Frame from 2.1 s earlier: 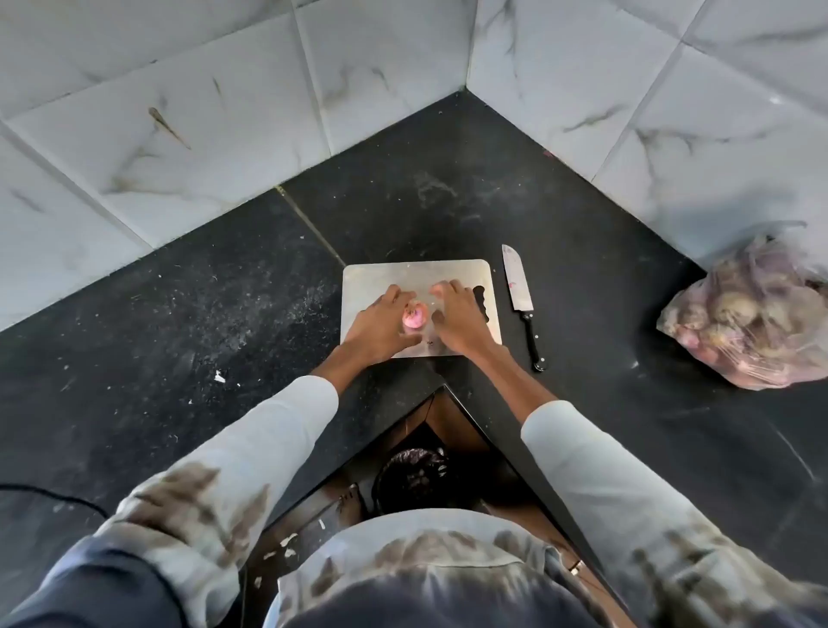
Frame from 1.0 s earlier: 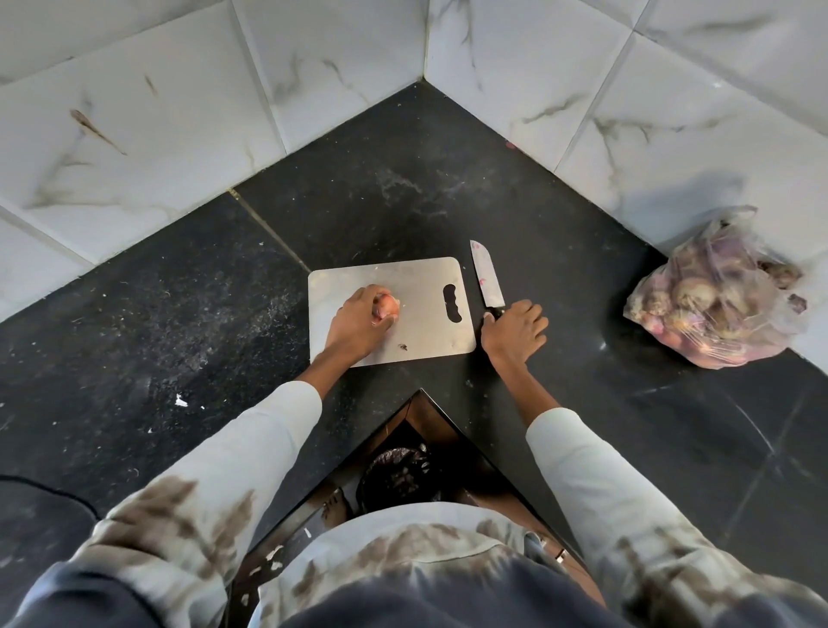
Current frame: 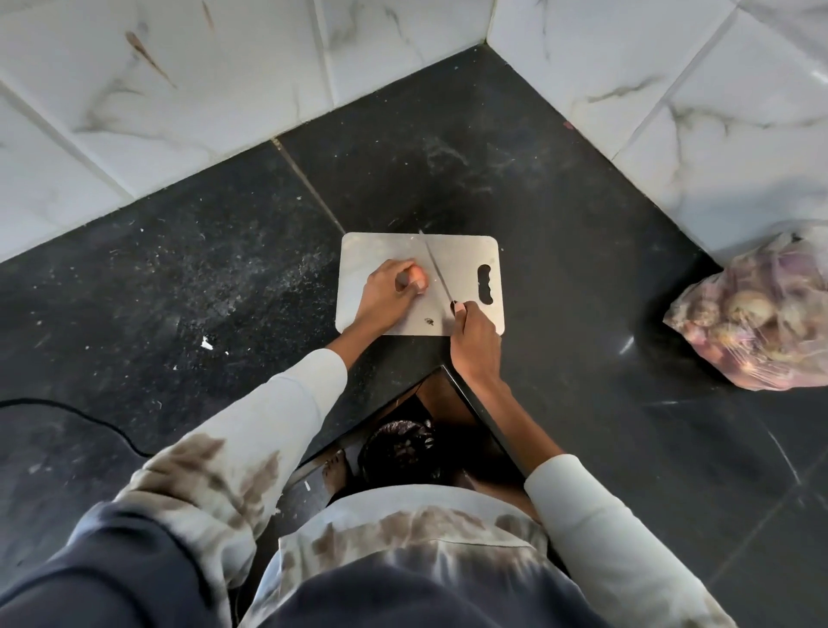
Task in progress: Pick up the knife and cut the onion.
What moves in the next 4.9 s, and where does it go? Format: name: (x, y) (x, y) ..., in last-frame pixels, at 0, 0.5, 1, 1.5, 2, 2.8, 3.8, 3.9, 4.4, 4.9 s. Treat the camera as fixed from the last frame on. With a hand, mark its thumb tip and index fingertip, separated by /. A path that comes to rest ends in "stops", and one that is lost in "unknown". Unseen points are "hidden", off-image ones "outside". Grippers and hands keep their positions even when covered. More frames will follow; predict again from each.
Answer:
black-handled kitchen knife: (446, 290) (434, 284) (432, 284) (433, 282) (433, 282) (431, 268) (437, 286) (436, 282) (458, 284) (483, 288)
left hand: (421, 284)/(412, 262) (424, 280)/(411, 268) (425, 280)/(412, 269) (425, 281)/(413, 269) (413, 289)/(416, 278) (416, 287)/(419, 280) (408, 283)/(414, 275) (409, 284)/(415, 273) (417, 291)/(414, 270) (425, 285)/(414, 266)
right hand: (463, 307)/(459, 321) (446, 314)/(449, 302) (444, 313)/(447, 303) (443, 313)/(448, 306) (444, 313)/(447, 307) (440, 303)/(441, 293) (444, 328)/(444, 322) (439, 324)/(441, 317) (459, 310)/(463, 300) (475, 305)/(490, 297)

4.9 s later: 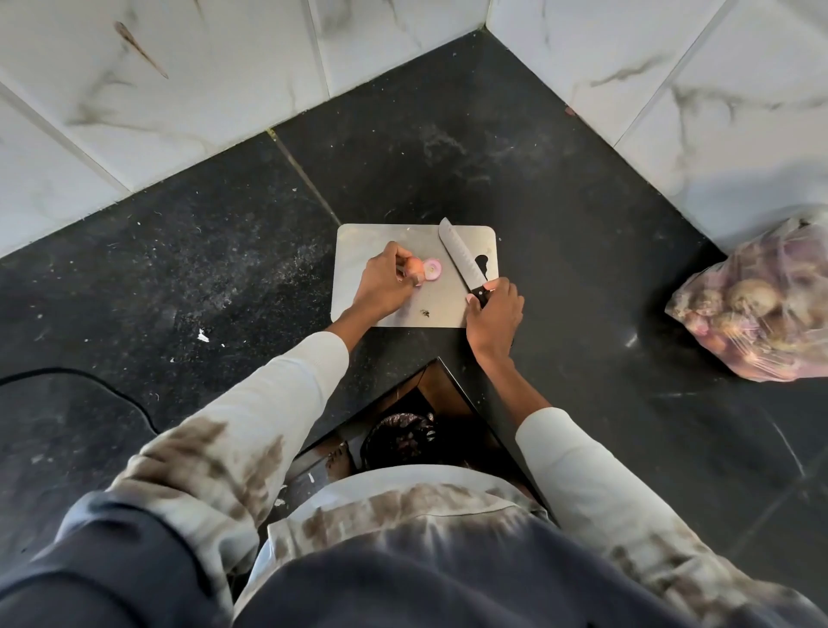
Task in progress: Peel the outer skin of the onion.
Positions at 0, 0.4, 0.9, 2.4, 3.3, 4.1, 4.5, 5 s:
black-handled kitchen knife: (472, 276) (459, 258) (459, 258) (459, 258) (459, 258) (471, 257) (453, 264) (441, 261)
small red onion: (413, 268) (411, 272) (395, 267) (407, 258) (421, 273) (423, 267) stops
left hand: (421, 276)/(409, 256) (421, 272)/(404, 264) (382, 258)/(398, 265) (406, 257)/(406, 257) (430, 289)/(423, 261) (435, 278)/(421, 256) (433, 272)/(422, 255) (432, 270)/(421, 258)
right hand: (472, 296)/(487, 288) (449, 290)/(453, 274) (407, 262)/(412, 264) (400, 273)/(417, 252) (460, 269)/(461, 261) (468, 282)/(478, 288) (459, 290)/(456, 285) (450, 291)/(446, 283)

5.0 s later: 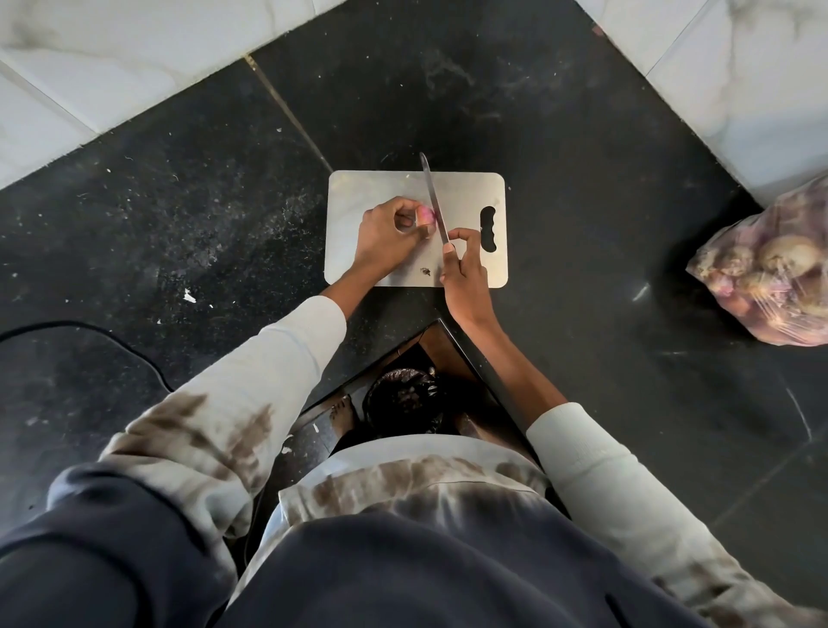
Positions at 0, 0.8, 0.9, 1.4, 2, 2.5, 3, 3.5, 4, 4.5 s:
black-handled kitchen knife: (440, 220) (438, 220) (439, 220) (437, 219) (441, 230) (435, 226) (459, 213) (495, 223) stops
left hand: (433, 224)/(421, 210) (431, 227)/(422, 214) (431, 228)/(422, 215) (429, 230)/(423, 217) (428, 231)/(423, 218) (428, 229)/(422, 215) (425, 239)/(418, 212) (424, 240)/(418, 211) (426, 232)/(418, 209) (425, 224)/(415, 204)
right hand: (452, 248)/(448, 240) (454, 247)/(453, 246) (454, 248)/(452, 248) (452, 242)/(450, 244) (452, 247)/(451, 250) (444, 253)/(444, 251) (467, 240)/(471, 231) (485, 247)/(502, 236) (481, 253)/(500, 237) (418, 210)/(430, 203)

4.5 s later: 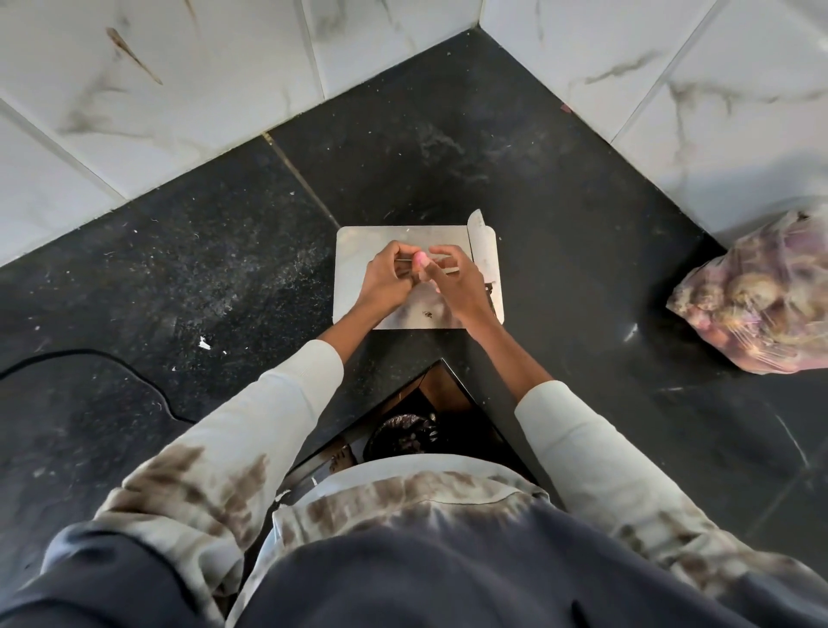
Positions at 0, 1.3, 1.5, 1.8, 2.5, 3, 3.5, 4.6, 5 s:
small red onion: (420, 262) (373, 249) (373, 245) (382, 251) (392, 255) (405, 249) (412, 251) stops
cut onion end pieces: hidden (409, 257) (422, 271) (417, 288) (418, 283) stops
left hand: (427, 271)/(417, 254) (361, 249)/(382, 250) (363, 245)/(383, 247) (362, 243)/(392, 254) (373, 242)/(398, 255) (386, 239)/(399, 248) (404, 249)/(400, 239) stops
right hand: (421, 259)/(430, 252) (411, 261)/(409, 257) (423, 272)/(422, 267) (419, 283)/(413, 270) (386, 266)/(398, 248) (403, 246)/(412, 243) (411, 253)/(424, 242) (412, 251)/(425, 241) (415, 246)/(423, 241)

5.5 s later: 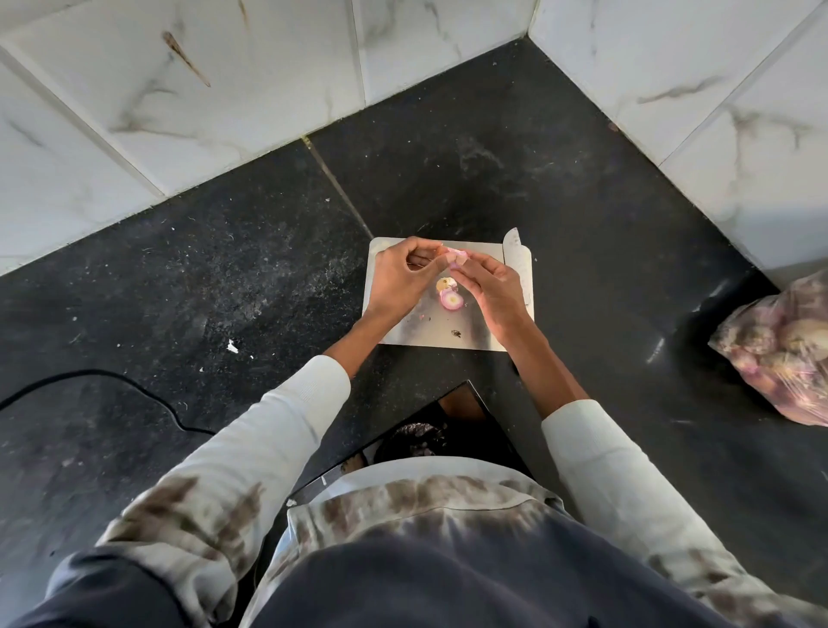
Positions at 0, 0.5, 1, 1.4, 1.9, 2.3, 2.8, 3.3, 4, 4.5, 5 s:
small red onion: (454, 259) (446, 265) (441, 258) (443, 263) (436, 274) (445, 272) (442, 256) stops
left hand: (448, 256)/(439, 249) (420, 263)/(426, 258) (438, 256)/(429, 252) (429, 258)/(427, 255) (404, 265)/(411, 261) (390, 281)/(404, 276) (432, 256)/(432, 249) (426, 259)/(422, 245) (421, 263)/(421, 254) (428, 258)/(430, 254) (429, 254)/(428, 250)
right hand: (456, 256)/(455, 256) (451, 266)/(445, 268) (443, 265)/(447, 272) (447, 265)/(445, 272) (441, 271)/(442, 270) (458, 271)/(452, 269) (452, 264)/(443, 261) (438, 260)/(436, 254) stops

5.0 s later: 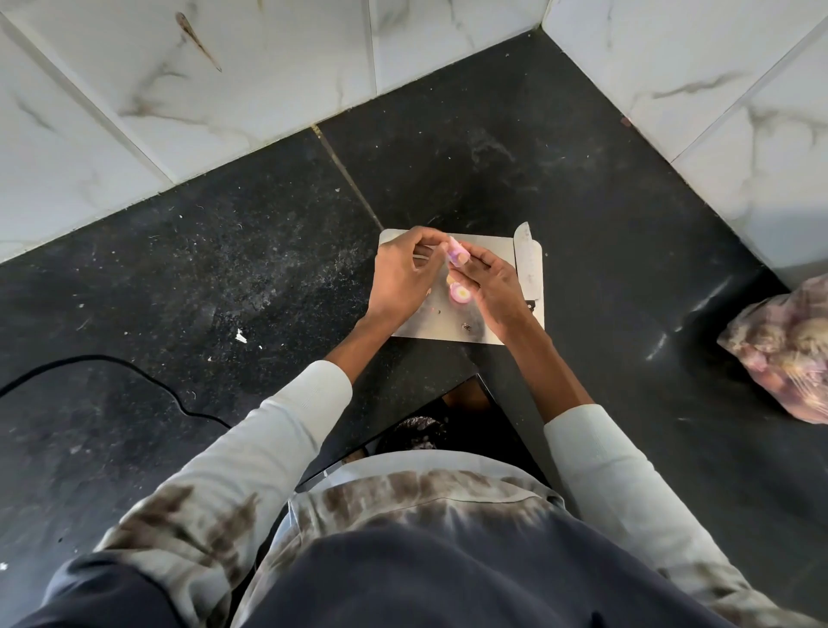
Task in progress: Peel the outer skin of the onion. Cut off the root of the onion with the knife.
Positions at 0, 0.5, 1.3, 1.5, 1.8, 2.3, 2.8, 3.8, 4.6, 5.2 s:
left hand: (443, 246)/(442, 242) (441, 252)/(445, 251) (409, 276)/(430, 263) (445, 255)/(444, 264) (439, 257)/(439, 258) (452, 261)/(448, 255) (451, 256)/(449, 255) (443, 251)/(441, 244) (459, 262)/(448, 251) (473, 267)/(460, 251)
right hand: (455, 256)/(453, 249) (456, 263)/(455, 256) (479, 263)/(464, 262) (469, 258)/(461, 261) (457, 262)/(462, 255) (460, 265)/(463, 258) (460, 271)/(464, 261) (458, 260)/(458, 257) (453, 270)/(459, 264) (518, 308)/(534, 297)

